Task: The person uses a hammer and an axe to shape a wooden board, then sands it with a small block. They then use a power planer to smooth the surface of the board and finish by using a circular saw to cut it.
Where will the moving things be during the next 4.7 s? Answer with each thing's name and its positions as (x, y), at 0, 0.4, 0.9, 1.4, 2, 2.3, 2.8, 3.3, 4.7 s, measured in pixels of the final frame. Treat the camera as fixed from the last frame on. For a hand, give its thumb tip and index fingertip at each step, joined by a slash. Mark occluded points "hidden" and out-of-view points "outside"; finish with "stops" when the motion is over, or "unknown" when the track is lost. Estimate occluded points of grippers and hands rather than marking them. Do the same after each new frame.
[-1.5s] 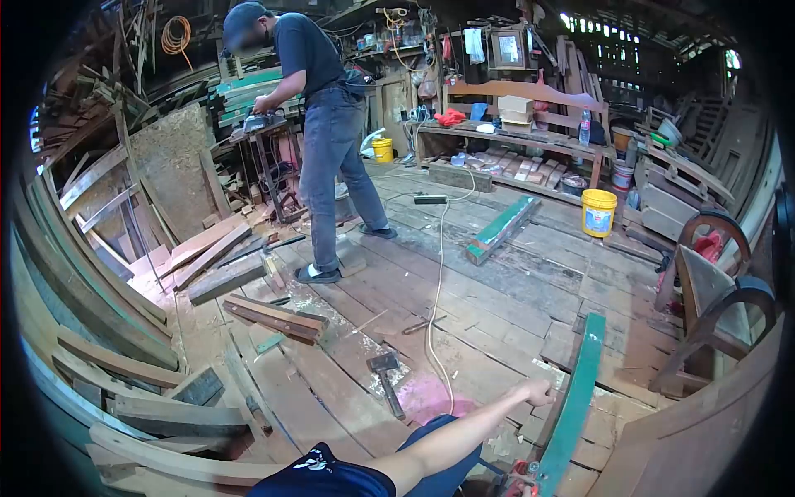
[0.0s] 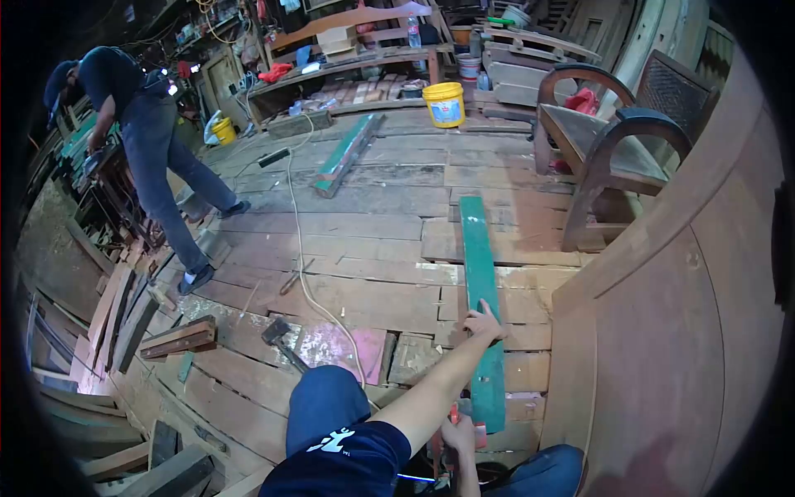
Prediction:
red circular saw: (455, 435) (451, 432) (434, 422) (439, 406) (454, 386) (450, 387) (445, 389) (451, 390) (453, 389)
left hand: (504, 335)/(479, 301) (499, 329)/(482, 298) (483, 319)/(461, 283) (410, 297)/(399, 287) (376, 338)/(365, 329) (361, 336)/(352, 331) (369, 343)/(359, 333) (374, 344)/(362, 339) (397, 339)/(386, 332)
right hand: (438, 413)/(443, 424) (434, 419)/(441, 427) (424, 418)/(431, 424) (448, 383)/(446, 392) (475, 358)/(472, 369) (469, 354)/(464, 367) (464, 361)/(460, 371) (464, 361)/(459, 371) (460, 370)/(458, 377)

